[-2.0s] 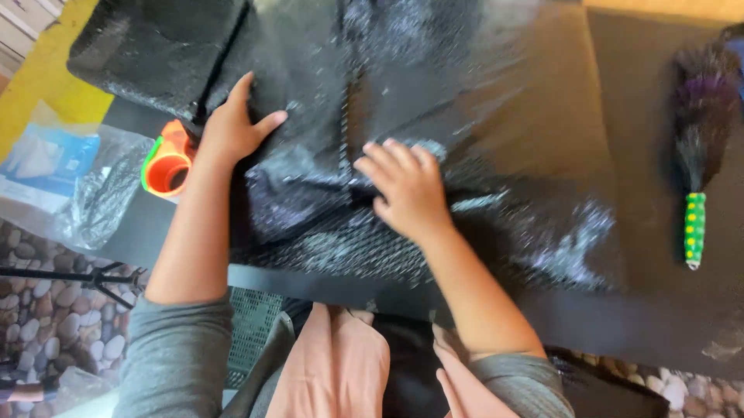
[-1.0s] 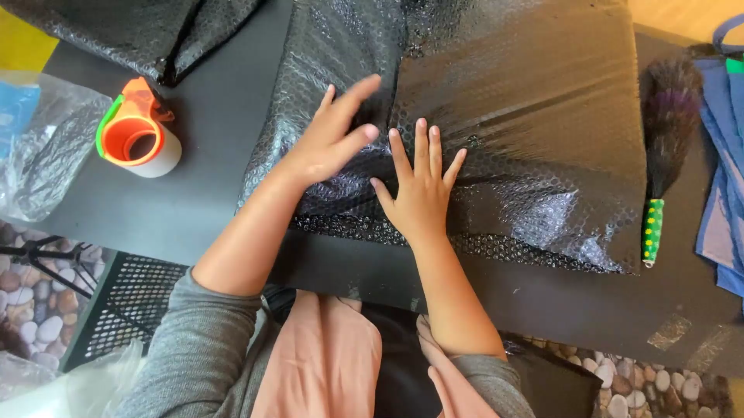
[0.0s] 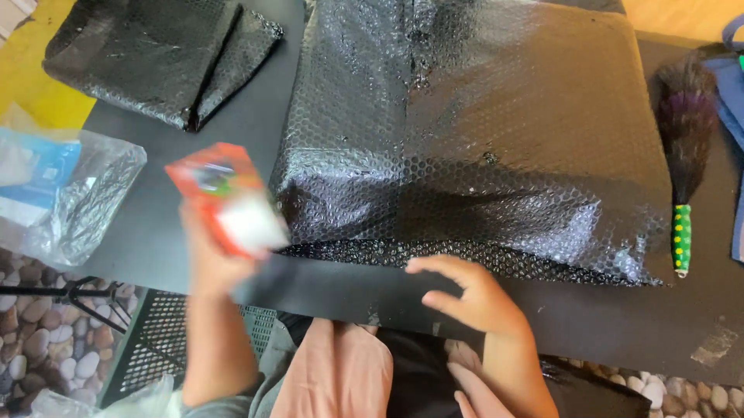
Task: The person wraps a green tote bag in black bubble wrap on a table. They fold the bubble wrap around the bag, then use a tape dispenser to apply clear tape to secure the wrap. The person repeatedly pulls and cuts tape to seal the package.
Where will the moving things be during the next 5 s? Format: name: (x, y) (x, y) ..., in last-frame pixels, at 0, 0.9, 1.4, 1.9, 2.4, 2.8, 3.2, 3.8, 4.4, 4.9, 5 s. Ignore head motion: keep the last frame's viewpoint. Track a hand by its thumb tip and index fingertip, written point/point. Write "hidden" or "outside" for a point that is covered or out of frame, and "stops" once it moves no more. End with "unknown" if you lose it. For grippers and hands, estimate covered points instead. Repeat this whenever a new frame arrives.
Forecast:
large black bubble wrap sheet: (471, 134) (471, 134) (471, 134) (471, 134) (471, 134) (471, 134) (471, 134) (471, 134) (471, 134) (487, 141) (485, 135)
orange tape dispenser: (229, 202) (421, 256) (421, 252) (428, 265) (431, 271) (428, 274) (429, 278) (317, 257) (162, 192) stops
piece of clear tape: hidden hidden hidden hidden (482, 251) (472, 254) (467, 262) (487, 286) (437, 118) (535, 122) (527, 122)
left hand: (272, 246)/(212, 185) (410, 306)/(404, 229) (402, 300)/(396, 290) (414, 310)/(401, 290) (409, 315)/(397, 296) (407, 311)/(392, 300) (405, 312)/(388, 300) (300, 296)/(290, 288) (292, 200)/(267, 166) (430, 183)/(405, 135) (427, 180)/(404, 138)
right hand: (423, 297)/(411, 261) (446, 240)/(451, 249) (451, 242)/(462, 254) (452, 284)/(464, 292) (499, 244)/(510, 254) (485, 248)/(498, 254) (466, 248)/(481, 257) (502, 296)/(505, 283) (410, 185)/(445, 139) (518, 164)/(544, 137) (500, 168)/(536, 136)

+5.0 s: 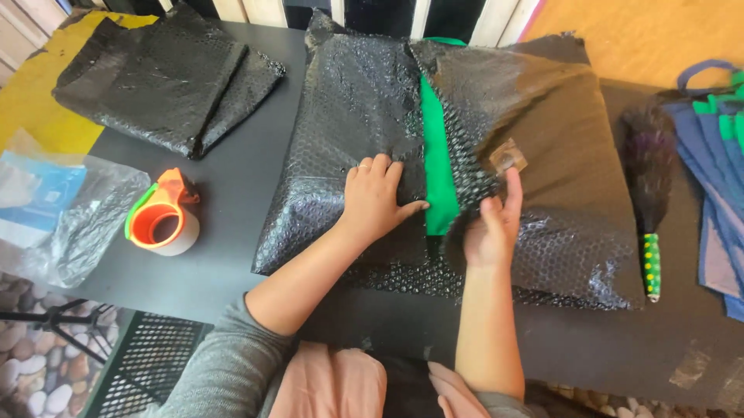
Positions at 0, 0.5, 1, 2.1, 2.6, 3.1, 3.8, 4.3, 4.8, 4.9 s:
large black bubble wrap sheet: (471, 168) (461, 162) (460, 161) (447, 144) (449, 151) (448, 161) (454, 172) (455, 179) (461, 181) (464, 179)
piece of clear tape: (507, 158) (445, 158) (434, 150) (437, 69) (429, 74) (397, 95) (399, 110) hidden hidden hidden
left hand: (419, 208)/(398, 169) (406, 170)/(396, 187) (410, 139)/(401, 136) (391, 132)/(398, 114) (405, 138)/(406, 114) (401, 138)/(401, 117) (396, 134)/(402, 116) (388, 137)/(396, 124) (383, 139)/(394, 111) (384, 139)/(391, 112)
right hand: (485, 198)/(516, 170) (412, 209)/(450, 171) (403, 216)/(437, 158) (414, 124)/(440, 76) (412, 120)/(434, 75) (406, 96)/(407, 96) (411, 101)/(416, 103) unknown

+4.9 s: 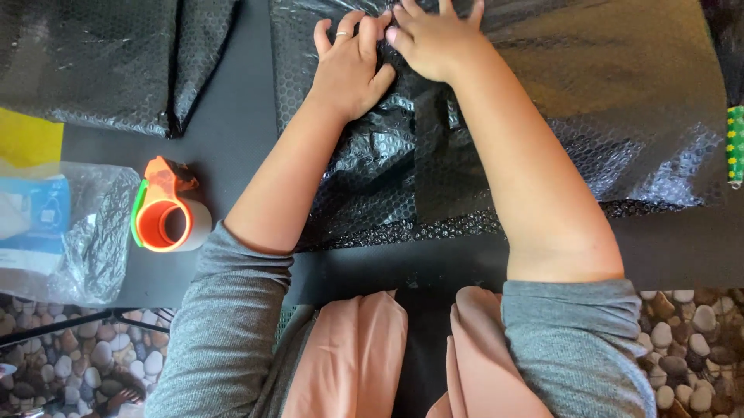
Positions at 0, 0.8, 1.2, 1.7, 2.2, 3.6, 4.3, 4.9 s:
large black bubble wrap sheet: (494, 93) (484, 94) (481, 109) (481, 112) (489, 95) (468, 103) (459, 116) (489, 94)
green tote bag: hidden hidden hidden hidden hidden (311, 50) (398, 264) (486, 254)
piece of clear tape: hidden (405, 6) (405, 6) (405, 6) (405, 6) (404, 95) (559, 57) outside
left hand: (386, 63)/(386, 21) (411, 198)/(401, 171) (415, 179)/(394, 155) (211, 222)/(144, 214) (335, 173)/(297, 125) (295, 146)/(270, 166) (338, 177)/(328, 143) (302, 167)/(285, 127)
right hand: (392, 31)/(395, 2) (459, 180)/(453, 153) (458, 226)/(457, 186) (555, 234)/(534, 217) (563, 224)/(556, 180) (510, 266)/(509, 242) (548, 212)/(571, 184) (627, 166)/(654, 116)

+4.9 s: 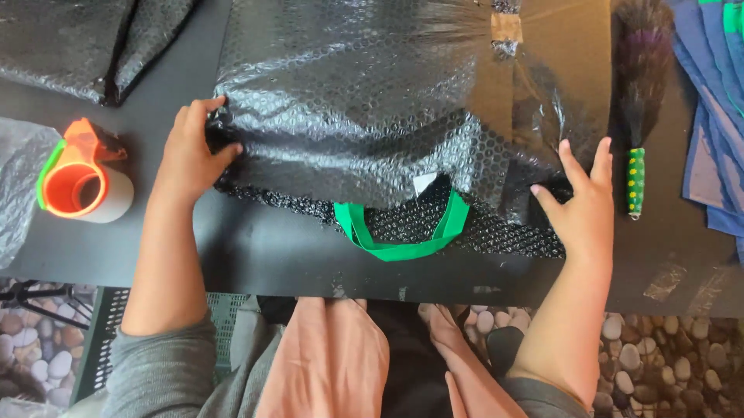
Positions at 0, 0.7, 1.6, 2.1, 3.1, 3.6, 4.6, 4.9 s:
large black bubble wrap sheet: (413, 99) (416, 100) (417, 84) (416, 96) stops
green tote bag: (399, 248) (405, 235) (449, 188) stops
orange tape dispenser: (84, 176) (84, 176) (84, 176) (84, 178) (388, 221) (379, 195) stops
piece of clear tape: (506, 28) (513, 21) (507, 3) (507, 3) hidden hidden hidden hidden
left hand: (236, 149)/(222, 106) (307, 127)/(316, 87) (132, 186)/(43, 134) (115, 197)/(35, 176) (377, 271)/(368, 193) (319, 261)/(308, 217) (181, 264)/(190, 267) (176, 253)/(172, 257)
right hand: (539, 187)/(561, 144) (529, 157)/(553, 146) (455, 193)/(437, 172) (485, 199)/(481, 192) (408, 251)/(441, 185) (414, 205)/(438, 177) (684, 296)/(725, 325) (674, 288)/(699, 297)

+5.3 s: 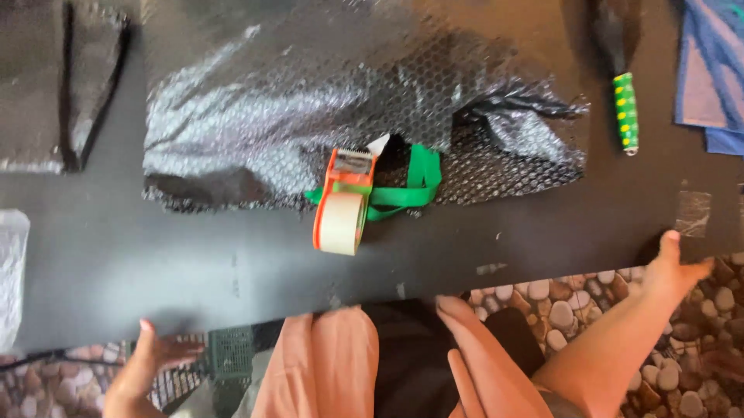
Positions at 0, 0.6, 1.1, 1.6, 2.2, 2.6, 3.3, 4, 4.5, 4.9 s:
orange tape dispenser: (343, 202) (343, 202) (345, 204) (351, 242) (356, 243) (357, 235) (369, 257) (368, 252) (368, 255) (370, 258)
piece of clear tape: hidden hidden hidden hidden hidden hidden (390, 267) (389, 247) (392, 239) (392, 237)
left hand: (145, 316)/(204, 336) (154, 322)/(183, 327) (142, 330)/(107, 330) (361, 289)/(335, 211) (366, 289)/(356, 273) (362, 278)/(350, 268) (358, 301)/(336, 284) (357, 296)/(334, 286) (357, 298)/(338, 288) (357, 303)/(339, 295)
right hand: (675, 235)/(711, 262) (431, 208)/(433, 189) (361, 166)/(372, 142) (376, 229)/(382, 200) (365, 233)/(371, 251) (371, 243)/(380, 253) (420, 255)/(438, 255) (404, 229)/(425, 228) (392, 215)/(417, 213) (380, 225)/(397, 219)

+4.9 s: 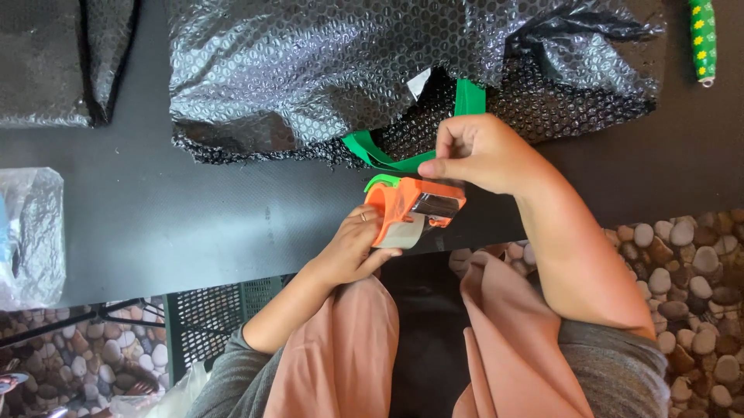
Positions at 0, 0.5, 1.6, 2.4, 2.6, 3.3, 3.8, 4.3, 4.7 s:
orange tape dispenser: (409, 209) (393, 206) (437, 205) (437, 207) (436, 204) (450, 208) (447, 215) (440, 216) (423, 215)
piece of clear tape: (442, 178) (634, 152) outside stops
piece of clear tape: hidden hidden hidden hidden hidden hidden (523, 200) (486, 203) (658, 174)
left hand: (398, 255)/(378, 248) (389, 245)/(388, 226) (434, 247)/(423, 228) (441, 247)/(417, 243) (438, 245)/(416, 241) (441, 255)/(413, 239) (436, 258)/(406, 239) (426, 255)/(403, 240) (413, 247)/(411, 226)
right hand: (423, 171)/(441, 164) (647, 161)/(652, 177) (626, 193)/(667, 181) (469, 199)/(485, 202) (471, 202)/(479, 208) (485, 231)/(513, 244) (527, 206)/(561, 207) (470, 189)/(479, 184) (641, 182)/(660, 193)

